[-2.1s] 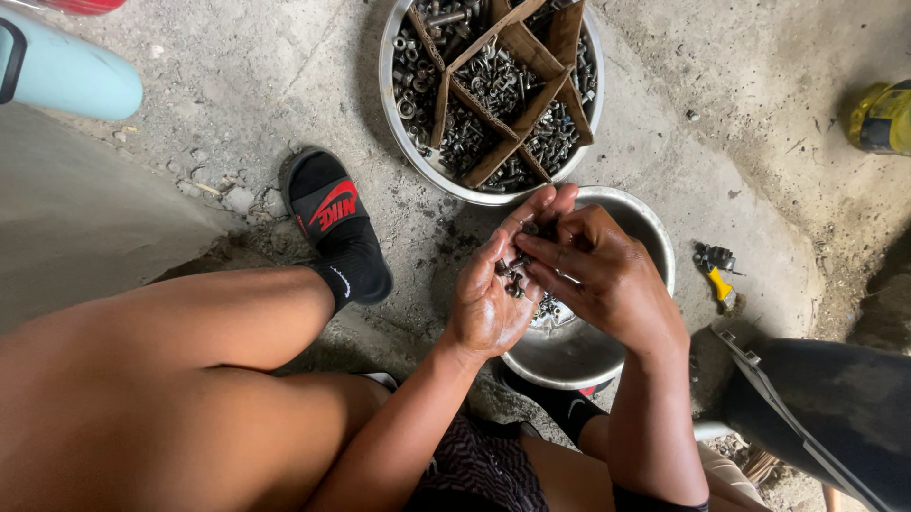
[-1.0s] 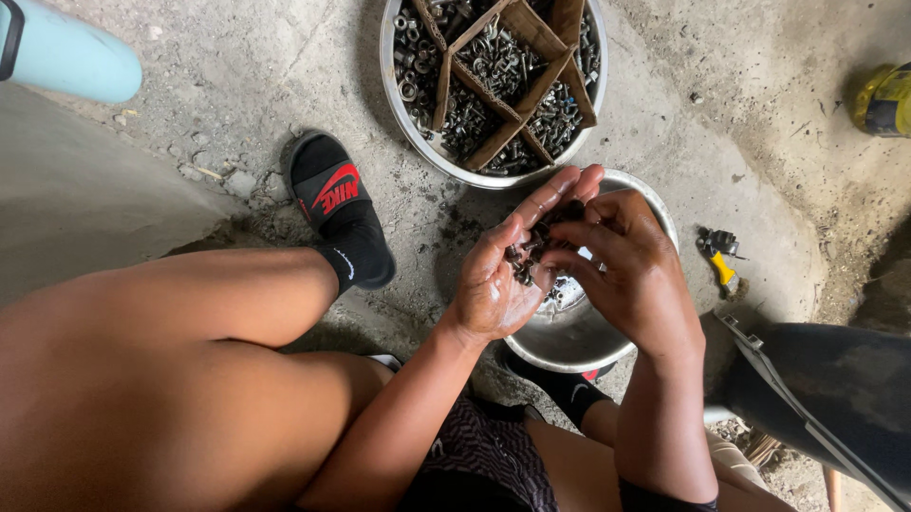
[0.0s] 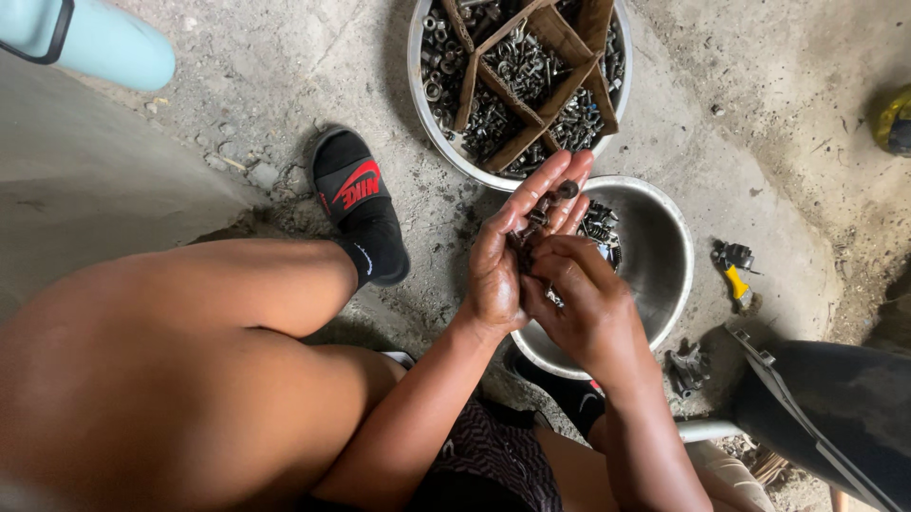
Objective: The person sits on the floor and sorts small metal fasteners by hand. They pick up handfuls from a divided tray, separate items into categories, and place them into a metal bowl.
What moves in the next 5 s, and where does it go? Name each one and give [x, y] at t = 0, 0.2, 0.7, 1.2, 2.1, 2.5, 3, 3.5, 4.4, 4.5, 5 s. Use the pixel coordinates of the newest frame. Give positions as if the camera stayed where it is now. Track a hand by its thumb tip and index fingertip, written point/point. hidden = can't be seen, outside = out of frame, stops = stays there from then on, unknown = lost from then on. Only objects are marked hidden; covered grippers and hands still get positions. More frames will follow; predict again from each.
handful of dark screws and bolts: [535, 228] [530, 216] [539, 221] [549, 211] [548, 216] [561, 223] [573, 237] [574, 238] hidden hidden hidden
left hand: [504, 203]/[564, 155] [497, 196]/[548, 154] [506, 195]/[565, 163] [485, 193]/[567, 163] [472, 189]/[562, 153] [481, 194]/[585, 166] [495, 197]/[603, 178] [509, 195]/[599, 183] [541, 208]/[544, 205] [554, 207]/[560, 183] [486, 249]/[501, 233]
right hand: [525, 285]/[538, 266] [522, 277]/[534, 253] [638, 101]/[633, 95] [539, 252]/[537, 232] [563, 237]/[567, 221] [568, 243]/[571, 229] [655, 260]/[657, 239] [678, 268]/[675, 234] [594, 350]/[593, 333] stops

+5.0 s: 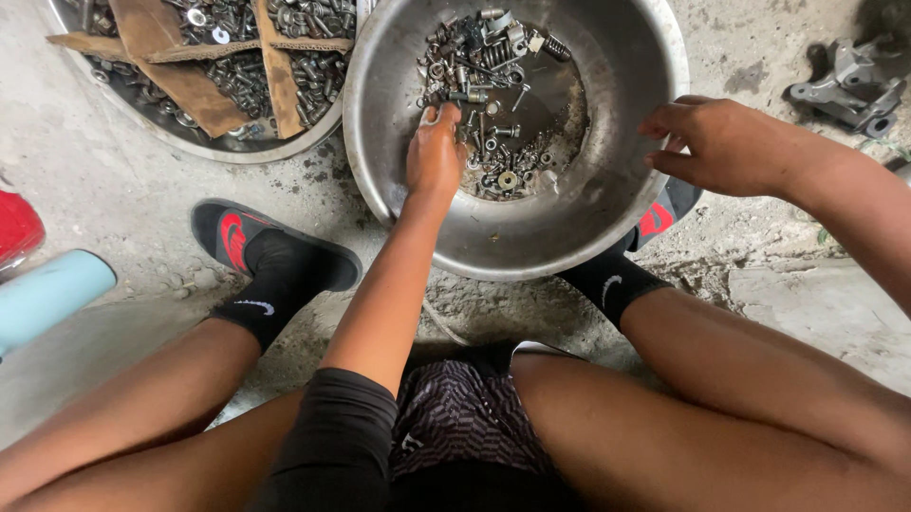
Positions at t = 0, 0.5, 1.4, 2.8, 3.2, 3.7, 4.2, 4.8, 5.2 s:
left hand: [459, 143]/[457, 115] [474, 137]/[461, 115] [514, 102]/[524, 101] outside [504, 113]/[510, 93] [500, 136]/[499, 115] [337, 89]/[299, 64] [504, 124]/[490, 108] [515, 126]/[511, 112]
right hand: [651, 162]/[646, 131] [645, 162]/[640, 130] [619, 160]/[612, 125] [639, 125]/[634, 93] [629, 136]/[621, 99] [636, 131]/[631, 99] [637, 130]/[631, 97] [633, 142]/[628, 109] [632, 142]/[630, 107]

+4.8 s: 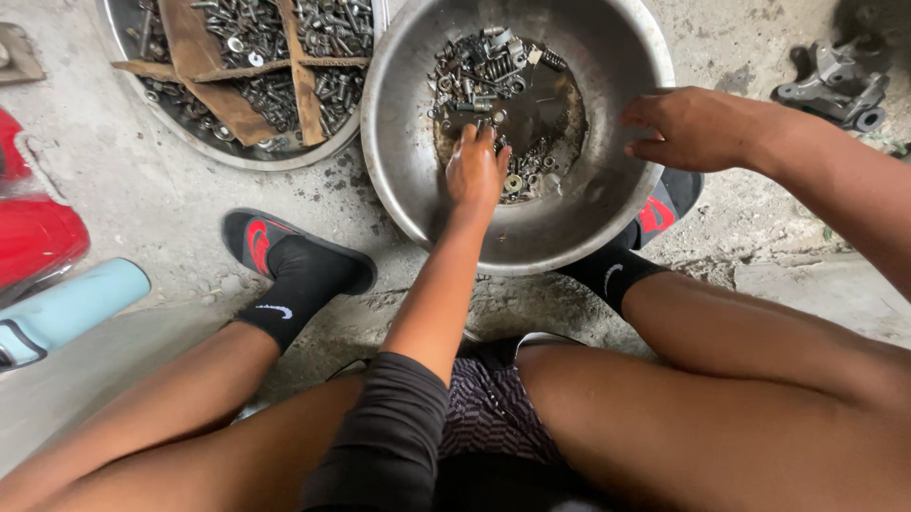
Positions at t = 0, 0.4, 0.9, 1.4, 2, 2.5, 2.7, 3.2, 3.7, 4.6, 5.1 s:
brass-colored flat washer: [514, 182] [514, 182] [514, 182] [514, 182] [514, 182] [486, 130] hidden hidden hidden hidden hidden
small steel bolt: hidden [507, 146] [484, 134] hidden hidden hidden hidden hidden hidden hidden hidden
left hand: [510, 140]/[496, 126] [520, 141]/[515, 127] [488, 140]/[475, 130] [224, 14]/[145, 7] [515, 186]/[510, 165] [493, 115]/[491, 108] [506, 136]/[500, 135] [498, 154]/[495, 152] [489, 132]/[478, 134] [479, 173]/[474, 161] [495, 165]/[485, 160]

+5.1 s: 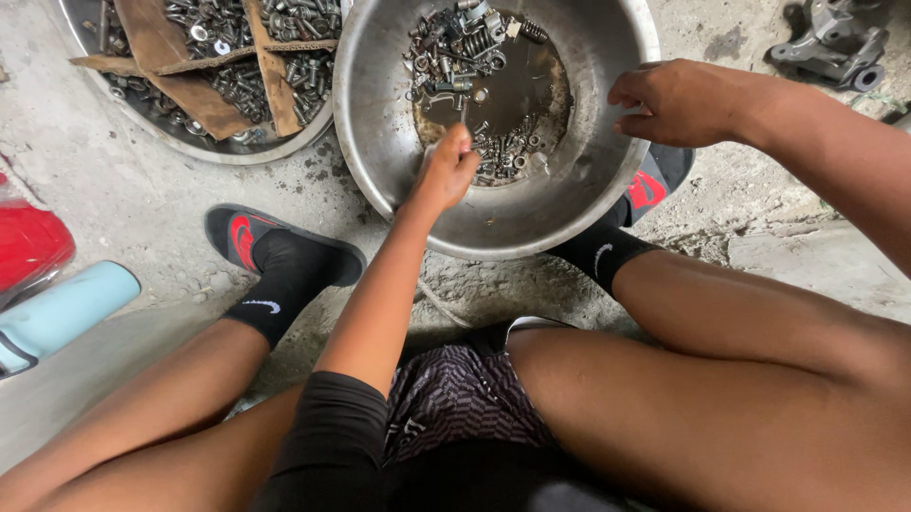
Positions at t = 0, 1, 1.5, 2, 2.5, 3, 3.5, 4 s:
left hand: [481, 145]/[470, 140] [488, 151]/[499, 144] [504, 127]/[506, 129] [506, 152]/[497, 150] [491, 145]/[496, 149] [491, 131]/[479, 122] [518, 146]/[539, 139] [469, 119]/[469, 108]
right hand: [622, 129]/[618, 100] [563, 145]/[544, 128] [562, 158]/[552, 145] [561, 134]/[584, 97] [561, 67]/[579, 54] [549, 81]/[560, 73] [519, 138]/[522, 132] [506, 159]/[499, 146]

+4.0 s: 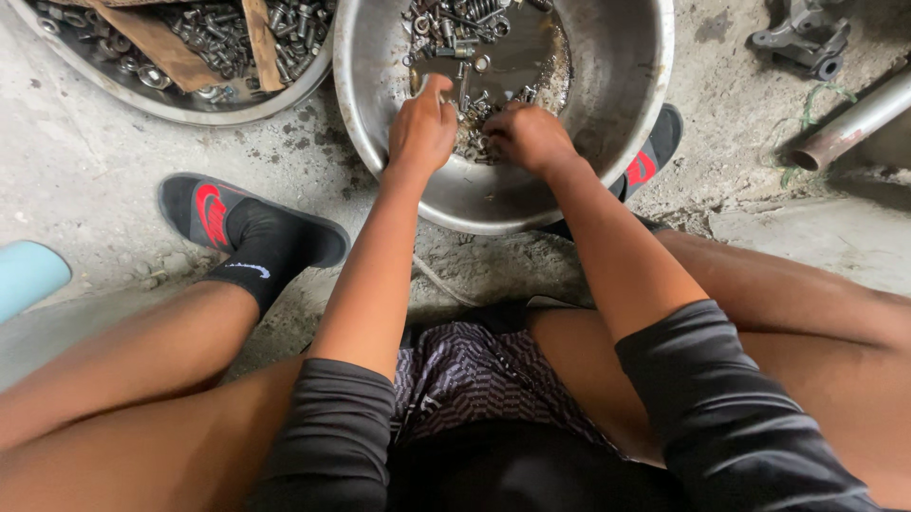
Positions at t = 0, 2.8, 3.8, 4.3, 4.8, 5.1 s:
bunch of small thin screws: hidden [508, 75] [478, 86] [490, 67] [472, 59] [469, 72]
left hand: [450, 94]/[449, 84] outside [464, 110]/[452, 98] [461, 9]/outside outside outside
right hand: [485, 139]/[478, 125] [503, 73]/[496, 61] [473, 79]/[473, 68] [468, 57]/[471, 54] [462, 39]/[450, 49] [452, 49]/[446, 60]

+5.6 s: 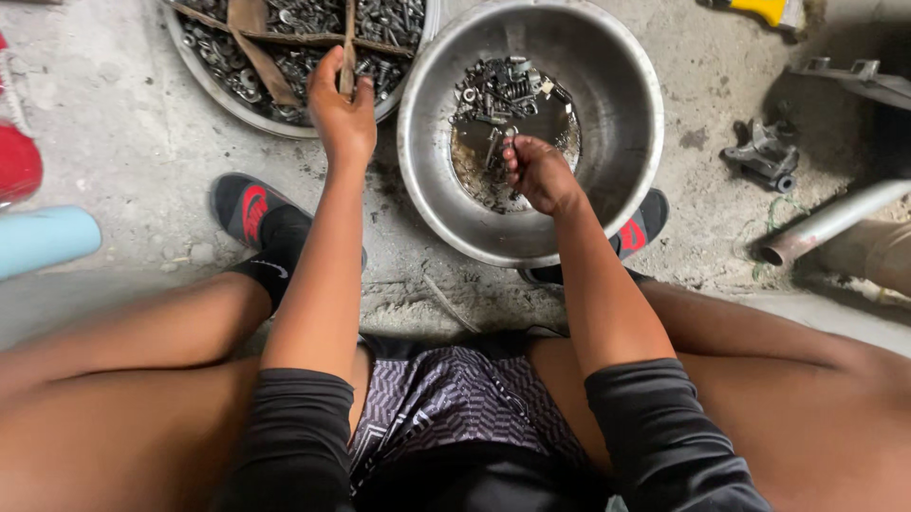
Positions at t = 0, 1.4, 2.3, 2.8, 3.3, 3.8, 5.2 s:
bunch of small thin screws: [512, 149] [538, 163] [507, 188] [511, 189] [514, 168] [495, 172] [511, 171]
short dark screw: hidden hidden hidden hidden [484, 158] [455, 118] [370, 97]
left hand: [373, 55]/[348, 19] [453, 146]/[468, 125] [493, 185]/[496, 169] [482, 159]/[477, 152] [515, 159]/[513, 137] [479, 104]/[466, 106] [370, 82]/[364, 77]
right hand: [512, 126]/[503, 131] [526, 135]/[524, 131] [493, 189]/[494, 179] [494, 191]/[502, 178] [505, 132]/[506, 147] [486, 149]/[481, 173] [500, 150]/[496, 166]

